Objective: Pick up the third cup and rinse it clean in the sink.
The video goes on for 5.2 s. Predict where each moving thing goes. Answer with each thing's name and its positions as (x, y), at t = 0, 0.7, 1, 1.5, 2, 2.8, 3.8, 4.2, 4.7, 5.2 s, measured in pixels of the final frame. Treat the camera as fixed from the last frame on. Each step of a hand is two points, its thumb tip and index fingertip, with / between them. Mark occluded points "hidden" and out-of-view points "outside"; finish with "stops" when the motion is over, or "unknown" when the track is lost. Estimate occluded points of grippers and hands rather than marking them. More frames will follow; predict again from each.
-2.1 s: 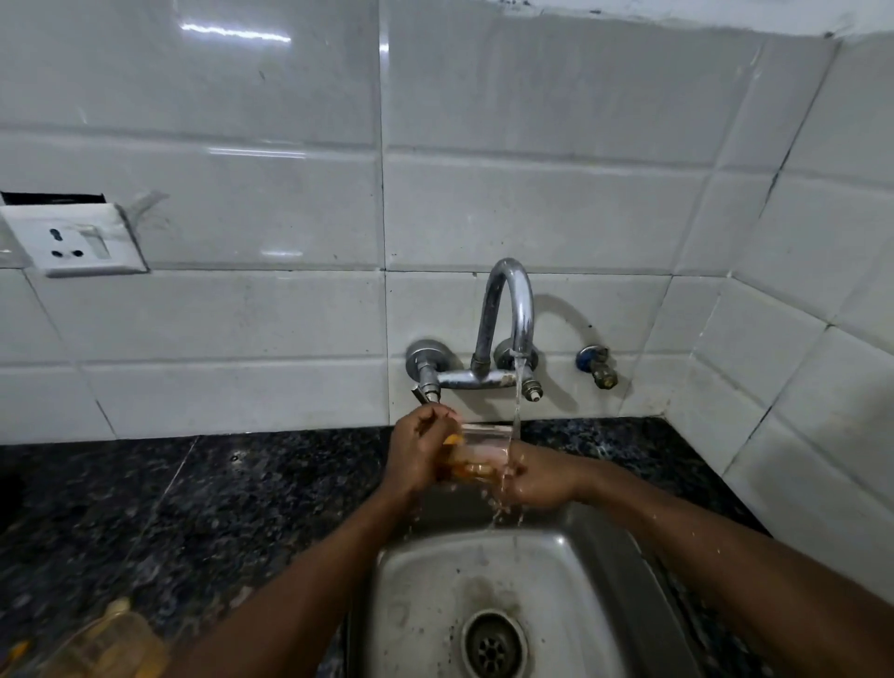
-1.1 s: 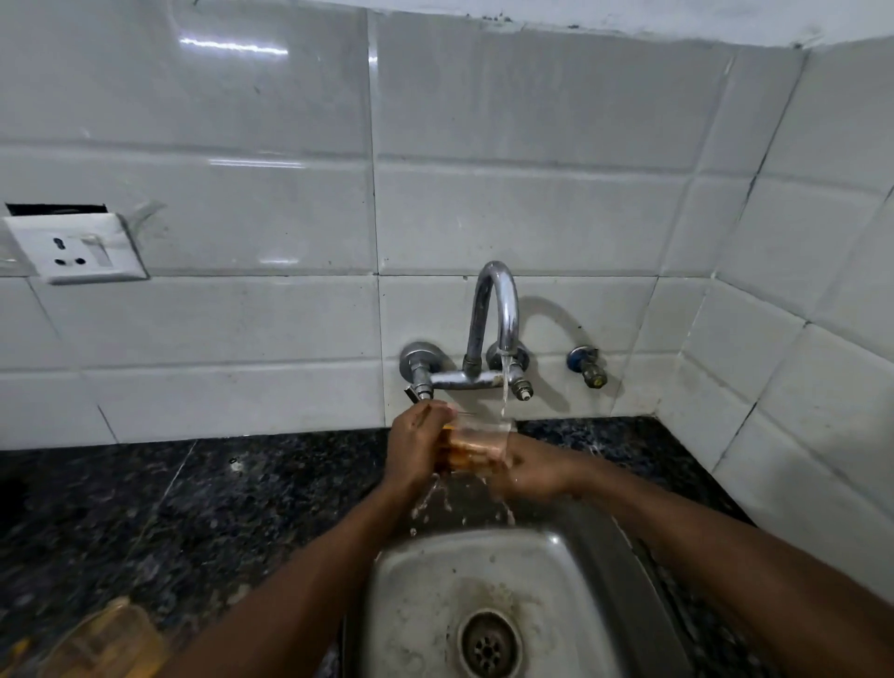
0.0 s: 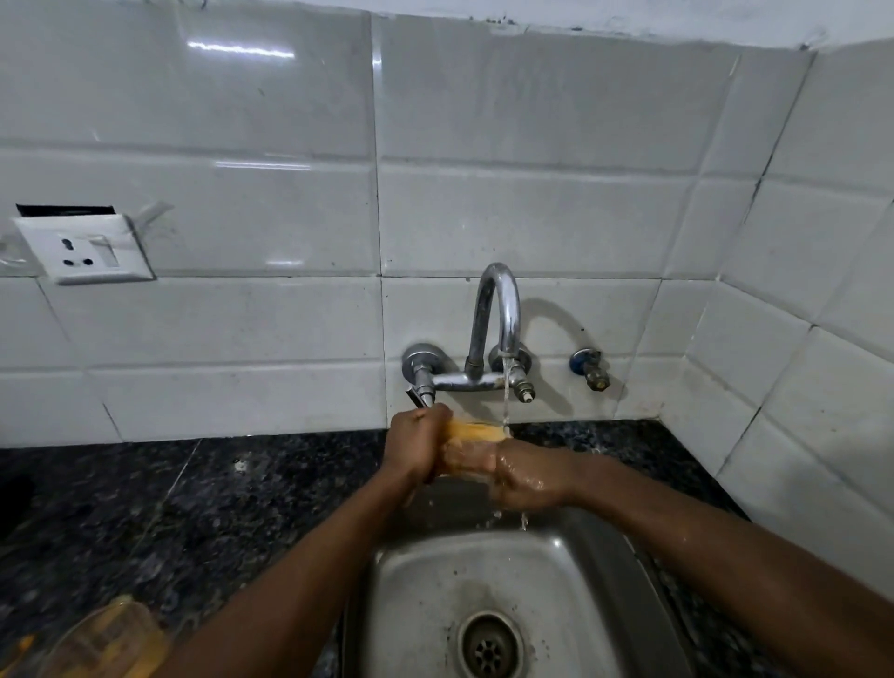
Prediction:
clear drinking glass: (472, 447) (470, 456) (473, 448) (466, 450) (470, 448) (466, 447) (489, 436) (477, 432) (465, 435) (488, 435)
left hand: (445, 409)/(452, 431) (445, 416)/(448, 439) (447, 405)/(454, 424) (448, 404)/(451, 429) (444, 404)/(456, 421) (439, 417)/(450, 441) (462, 395)/(468, 418) (446, 395)/(455, 408) (442, 402)/(454, 421) (463, 393)/(468, 409)
right hand: (487, 481)/(445, 465) (474, 499)/(445, 472) (496, 483)/(452, 465) (494, 489)/(443, 460) (486, 486)/(447, 469) (493, 492)/(456, 470) (498, 400)/(483, 427) (487, 385)/(478, 415) (473, 389)/(471, 415) (509, 400)/(491, 420)

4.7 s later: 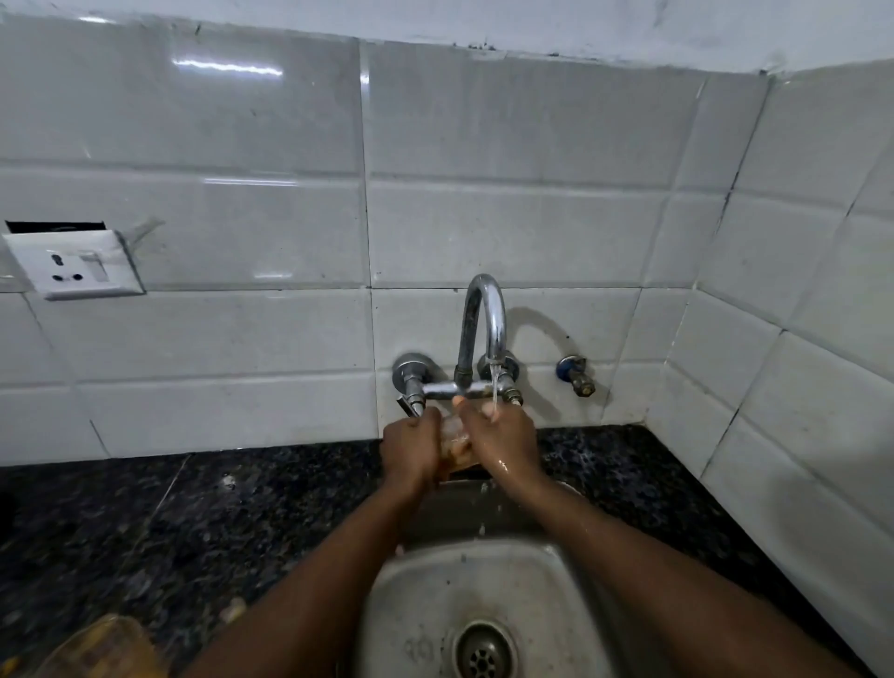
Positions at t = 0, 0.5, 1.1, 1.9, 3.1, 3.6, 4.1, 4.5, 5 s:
clear drinking glass: (455, 442) (478, 442) (460, 444) (455, 441) (480, 469) (475, 426) (467, 450) (469, 447) (474, 414)
left hand: (432, 410)/(444, 428) (453, 400)/(458, 417) (434, 418)/(447, 440) (439, 404)/(452, 427) (485, 408)/(469, 413) (476, 400)/(474, 391) (455, 392)/(460, 419) (460, 388)/(466, 418) (491, 397)/(481, 407)
right hand: (462, 397)/(460, 422) (497, 407)/(480, 427) (483, 398)/(471, 423) (466, 402)/(464, 427) (496, 440)/(465, 450) (465, 476)/(458, 435) (459, 467)/(460, 405) (465, 461)/(467, 401) (459, 477)/(452, 441)

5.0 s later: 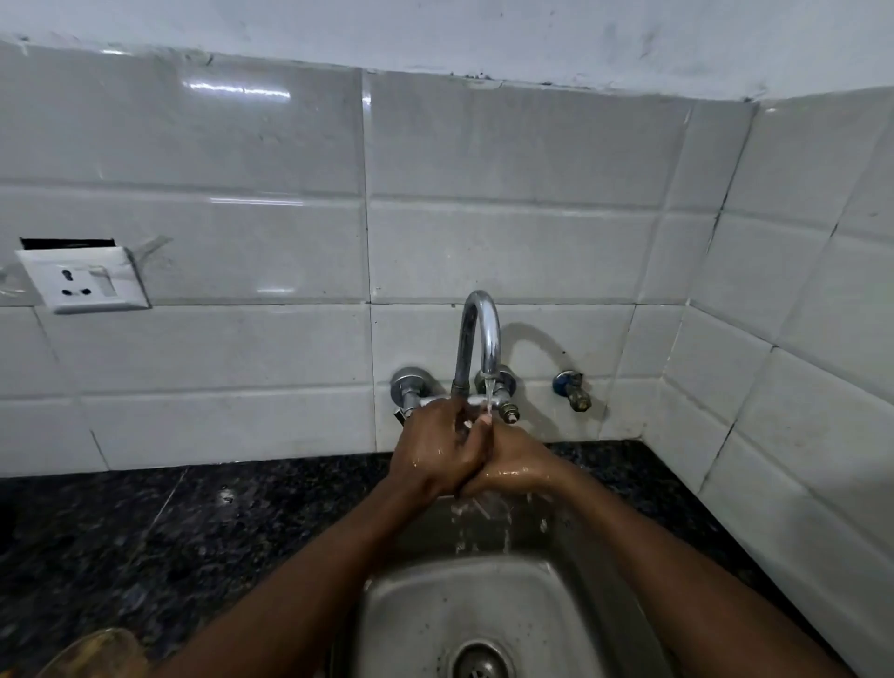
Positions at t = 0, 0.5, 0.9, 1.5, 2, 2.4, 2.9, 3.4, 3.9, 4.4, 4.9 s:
clear drinking glass: (469, 428) (480, 445) (484, 462) (463, 450) (470, 426) (466, 425) (482, 440) (475, 442) (473, 451) (470, 461) (480, 494)
left hand: (486, 411)/(476, 420) (454, 426)/(503, 452) (453, 404)/(464, 410) (461, 403)/(461, 422) (481, 415)/(477, 410) (472, 418)/(469, 418) (481, 427)/(490, 422) (437, 401)/(471, 421) (440, 420)/(456, 451) (423, 444)/(443, 470) (501, 418)/(486, 423)
right hand: (454, 490)/(448, 454) (446, 419)/(493, 396) (467, 414)/(457, 431) (463, 485)/(458, 435) (464, 494)/(450, 455) (457, 499)/(444, 445) (462, 493)/(485, 393) (452, 478)/(467, 399) (455, 417)/(466, 435) (454, 423)/(470, 438) (494, 452)/(463, 473)

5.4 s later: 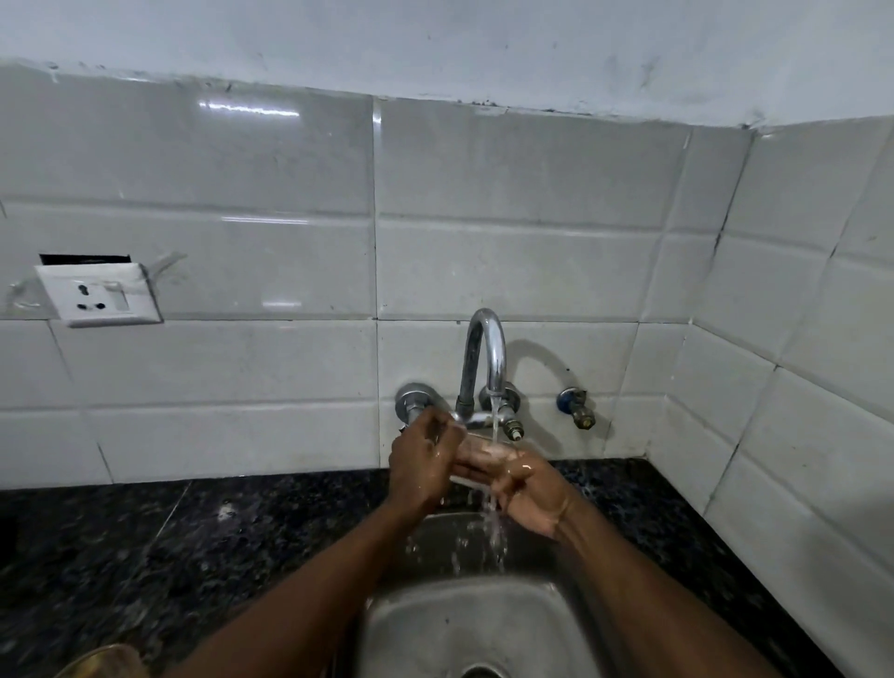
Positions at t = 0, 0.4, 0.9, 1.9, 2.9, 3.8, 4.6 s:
clear drinking glass: (474, 460) (457, 476) (457, 475) (486, 467) (475, 476) (490, 457) (486, 473)
left hand: (458, 423)/(461, 433) (427, 447)/(444, 460) (434, 443)/(443, 462) (462, 434)/(468, 456) (480, 412)/(463, 430) (493, 419)/(487, 434) (464, 446)/(491, 465)
right hand: (485, 488)/(450, 452) (483, 519)/(432, 481) (486, 515)/(425, 483) (509, 440)/(487, 466) (449, 482)/(465, 461) (461, 505)/(466, 459) (467, 437)/(504, 422)

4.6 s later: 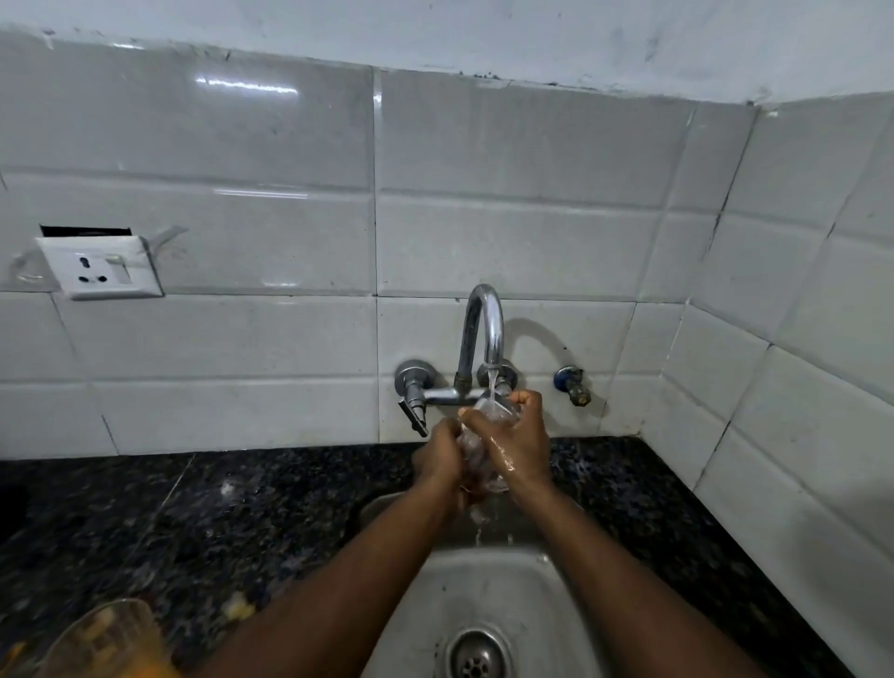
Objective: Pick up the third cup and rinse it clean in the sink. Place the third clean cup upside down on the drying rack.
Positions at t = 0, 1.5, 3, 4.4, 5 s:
clear drinking glass: (483, 445) (486, 456) (465, 456) (379, 426) (140, 445)
metal tap lever handle: (412, 418) (409, 410) (411, 398) hidden (415, 419)
left hand: (462, 419)/(488, 438) (437, 423)/(445, 445) (421, 391)/(427, 403) (303, 419)/(300, 429) outside
right hand: (465, 409)/(502, 396) (458, 450)/(485, 417) (445, 419)/(466, 434) (349, 425)/(380, 410) (117, 447)/(139, 442)

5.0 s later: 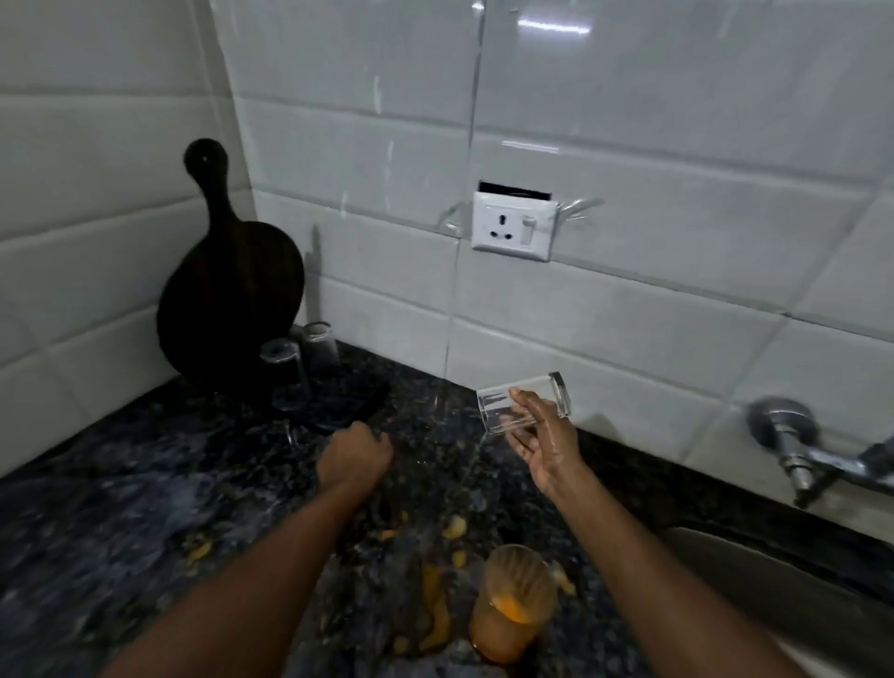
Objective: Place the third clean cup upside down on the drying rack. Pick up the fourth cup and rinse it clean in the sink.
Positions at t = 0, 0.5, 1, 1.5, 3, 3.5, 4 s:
clear drinking glass: (522, 403) (354, 369) (313, 371) (318, 380) hidden hidden hidden
clear glass with orange residue: (511, 604) hidden hidden hidden (845, 624) outside outside
metal tap lever handle: (814, 491) (814, 491) (814, 491) (814, 491) (814, 491) (813, 460) (824, 484)
left hand: (385, 430)/(359, 441) (345, 459)/(300, 453) (342, 460)/(304, 451) (343, 465)/(305, 451) (794, 511)/(779, 554) (861, 470)/(805, 479) (833, 465)/(828, 512)
right hand: (507, 399)/(521, 399) (334, 380)/(365, 350) (294, 391)/(316, 349) (299, 399)/(329, 358) (801, 616)/(834, 561) (888, 579)/outside outside

